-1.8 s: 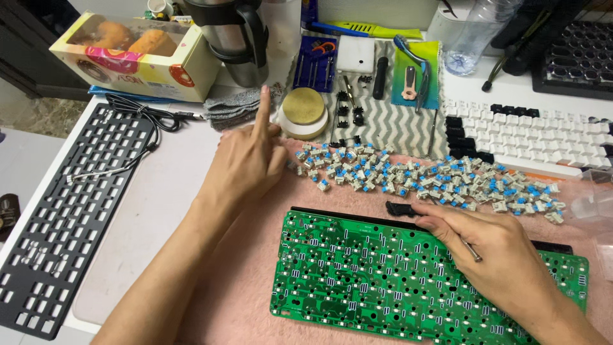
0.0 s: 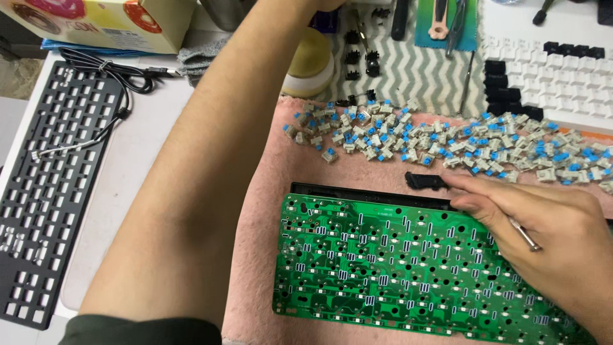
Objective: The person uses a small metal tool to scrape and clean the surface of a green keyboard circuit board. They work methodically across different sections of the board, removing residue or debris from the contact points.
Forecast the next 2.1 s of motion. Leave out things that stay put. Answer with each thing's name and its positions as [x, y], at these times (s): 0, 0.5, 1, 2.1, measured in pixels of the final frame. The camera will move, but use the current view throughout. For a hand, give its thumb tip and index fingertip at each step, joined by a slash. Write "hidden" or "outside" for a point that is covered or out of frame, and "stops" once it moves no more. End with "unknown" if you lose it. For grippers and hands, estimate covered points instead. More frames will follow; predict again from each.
small metal scraping tool: [517, 228] [525, 233] [512, 230] [493, 240]
green keyboard circuit board: [443, 272] [443, 272] [443, 272] [425, 264]
right hand: [465, 203]/[450, 180] [470, 206]/[452, 185] [458, 207]/[444, 179] [476, 230]/[491, 204]

